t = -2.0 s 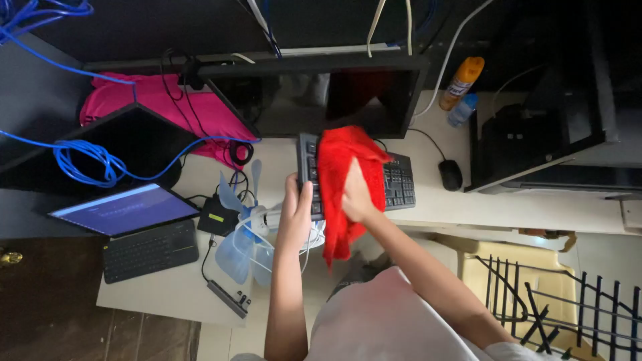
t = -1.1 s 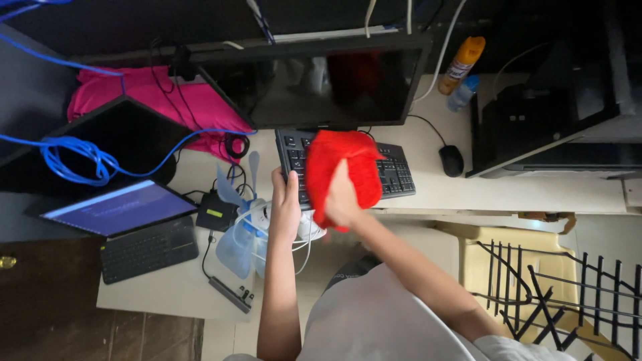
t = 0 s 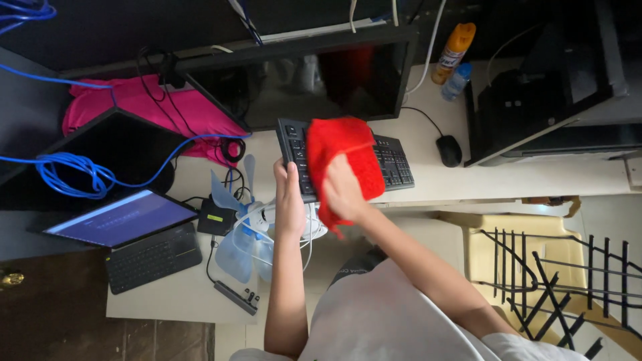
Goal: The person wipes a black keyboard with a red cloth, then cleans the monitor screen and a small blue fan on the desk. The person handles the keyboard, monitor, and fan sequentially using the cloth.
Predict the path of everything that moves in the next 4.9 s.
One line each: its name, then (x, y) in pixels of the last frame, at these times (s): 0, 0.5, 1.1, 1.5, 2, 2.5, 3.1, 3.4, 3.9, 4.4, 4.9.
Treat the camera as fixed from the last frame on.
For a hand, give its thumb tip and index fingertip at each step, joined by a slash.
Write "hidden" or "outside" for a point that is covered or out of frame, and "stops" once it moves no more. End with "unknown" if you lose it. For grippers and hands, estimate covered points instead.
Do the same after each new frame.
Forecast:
black full-size keyboard: (348, 162) (345, 166) (346, 169) (351, 168) (353, 167) (353, 165) (342, 165) (340, 165) (343, 163) (335, 168) (337, 170)
red cloth: (343, 160) (336, 167) (351, 168) (348, 166) (348, 163) (348, 164) (360, 166) (374, 160) (378, 161) (361, 169) (381, 149)
left hand: (288, 166)/(294, 154) (281, 170)/(293, 156) (282, 172)/(291, 155) (291, 171)/(298, 155) (294, 168)/(300, 153) (294, 168)/(300, 153) (293, 173)/(290, 161) (287, 174)/(286, 163) (292, 172)/(287, 161) (282, 180)/(280, 170) (280, 182)/(279, 170)
right hand: (325, 179)/(325, 154) (331, 203)/(326, 197) (338, 179)/(336, 157) (333, 197)/(325, 179) (333, 186)/(328, 172) (334, 190)/(326, 183) (339, 165)/(339, 160) (364, 158)/(360, 144) (369, 164)/(363, 155) (345, 164)/(344, 157) (386, 150)/(389, 151)

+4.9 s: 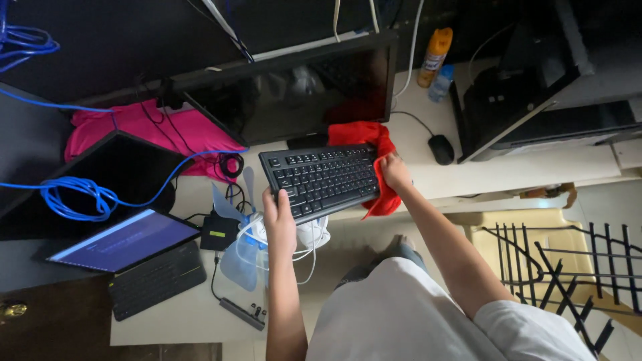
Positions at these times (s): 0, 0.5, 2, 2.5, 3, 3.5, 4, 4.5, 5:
black full-size keyboard: (336, 179) (323, 170) (412, 139) (421, 118) (392, 120) (387, 144) (384, 167) (388, 142) (403, 110)
red cloth: (377, 157) (405, 192) (518, 135) (455, 79) (391, 53) (415, 63) (391, 84) (409, 90) (424, 93)
left hand: (281, 193)/(280, 182) (235, 185)/(239, 174) (324, 162)/(328, 165) (342, 130)/(322, 112) (354, 92)/(360, 85) (367, 106)/(369, 96) (359, 108)/(372, 88) (359, 108)/(377, 89) (368, 106)/(393, 87)
right hand: (382, 158)/(386, 158) (412, 154)/(401, 152) (526, 117)/(530, 118) (459, 76)/(468, 68) (397, 59)/(409, 60) (378, 95)/(398, 65) (362, 153)/(362, 124) (380, 89)/(383, 60) (431, 56)/(418, 55)

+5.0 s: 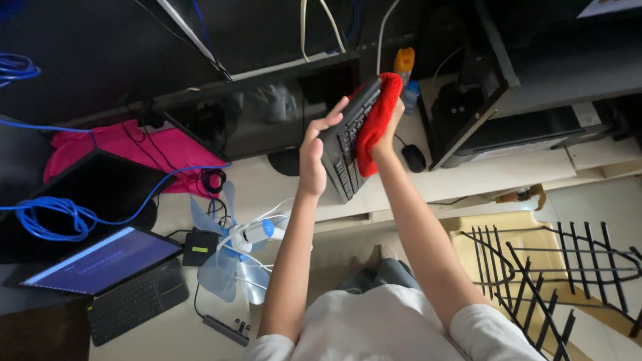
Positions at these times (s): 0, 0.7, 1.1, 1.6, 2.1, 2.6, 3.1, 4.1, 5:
black full-size keyboard: (349, 140) (350, 123) (341, 125) (333, 142) (359, 138) (352, 107) (410, 166) (384, 172) (329, 181)
red cloth: (379, 120) (361, 166) (376, 139) (380, 110) (394, 136) (384, 176) (362, 176) (346, 179) (350, 181)
left hand: (317, 138)/(342, 120) (312, 138)/(330, 115) (307, 135)/(326, 117) (314, 133)/(337, 119) (315, 108)/(336, 104) (349, 112)/(354, 90) (335, 128)/(324, 98) (294, 150)/(302, 130) (276, 164)/(304, 156)
right hand: (383, 89)/(372, 88) (328, 169)/(330, 147) (370, 116)/(370, 103) (351, 116)/(366, 87) (402, 91)/(396, 94) (374, 145)/(359, 111) (346, 146)/(336, 118) (328, 201)/(320, 169) (327, 181)/(324, 164)

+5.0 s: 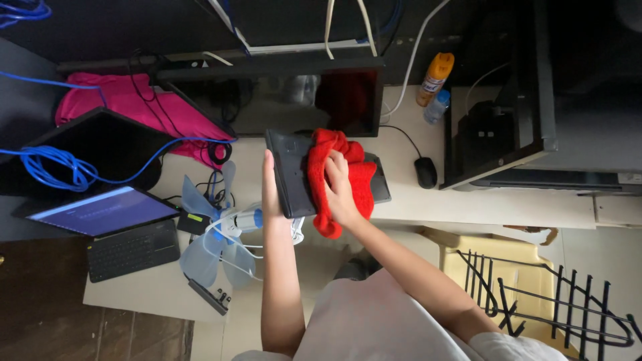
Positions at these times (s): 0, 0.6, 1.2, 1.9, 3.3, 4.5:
black full-size keyboard: (316, 178) (325, 177) (317, 175) (327, 170) (314, 171) (308, 173)
red cloth: (339, 178) (321, 179) (371, 173) (325, 167) (369, 171) (383, 172)
left hand: (263, 154)/(295, 147) (261, 159)/(286, 149) (257, 159)/(281, 150) (264, 168)/(282, 155) (251, 170)/(274, 156) (268, 192)/(267, 168)
right hand: (315, 176)/(316, 157) (291, 185)/(286, 162) (363, 178)/(362, 164) (296, 216)/(289, 207) (357, 181)/(364, 164) (356, 181)/(358, 167)

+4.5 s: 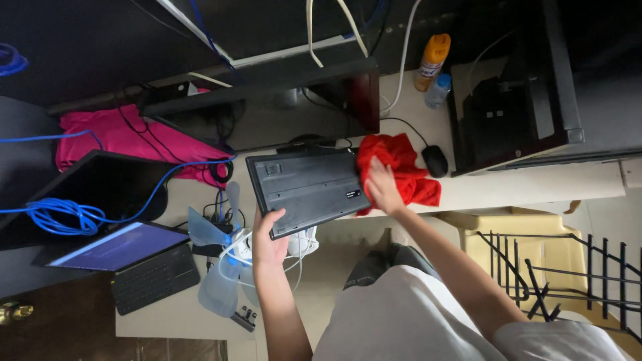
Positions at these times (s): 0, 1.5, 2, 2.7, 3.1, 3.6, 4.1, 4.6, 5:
black full-size keyboard: (317, 187) (335, 195) (344, 182) (398, 142) (406, 157) (392, 175) (387, 185) (361, 183) (337, 174)
red cloth: (395, 170) (366, 181) (395, 179) (416, 196) (395, 213) (390, 216) (407, 225) (386, 225) (374, 214)
left hand: (278, 212)/(274, 187) (330, 205)/(307, 163) (330, 201)/(305, 164) (397, 195)/(375, 159) (389, 219)/(359, 185) (353, 214)/(342, 185) (342, 215)/(341, 189) (318, 211)/(317, 184) (323, 212)/(302, 193)
right hand: (368, 182)/(368, 168) (335, 164)/(326, 141) (382, 151)/(376, 145) (402, 173)/(411, 154) (422, 174)/(426, 169) (433, 187)/(436, 178) (432, 197)/(434, 199) (405, 194)/(395, 192) (377, 183)/(368, 181)

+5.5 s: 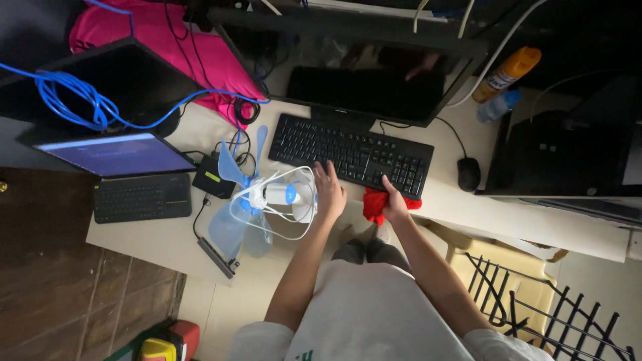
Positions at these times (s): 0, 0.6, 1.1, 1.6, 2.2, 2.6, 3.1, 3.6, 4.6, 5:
black full-size keyboard: (351, 154) (341, 161) (339, 165) (342, 163) (342, 163) (342, 157) (342, 157) (342, 157) (345, 150) (346, 148)
red cloth: (381, 204) (379, 220) (374, 132) (366, 147) (363, 141) (361, 140) (346, 121) (357, 128) (397, 148) (390, 150)
left hand: (342, 187)/(327, 162) (340, 183)/(344, 162) (344, 186)/(347, 167) (352, 184)/(346, 161) (347, 151)/(327, 128) (347, 149)/(324, 126) (346, 139)/(319, 116) (345, 131)/(319, 112) (369, 188)/(360, 147) (367, 187)/(357, 148)
right hand: (385, 176)/(376, 174) (374, 198)/(371, 199) (399, 120)/(396, 102) (369, 138)/(357, 128) (356, 134)/(333, 127) (344, 136)/(328, 121) (316, 106)/(319, 97) (335, 109)/(334, 101) (384, 134)/(379, 127) (360, 134)/(365, 116)

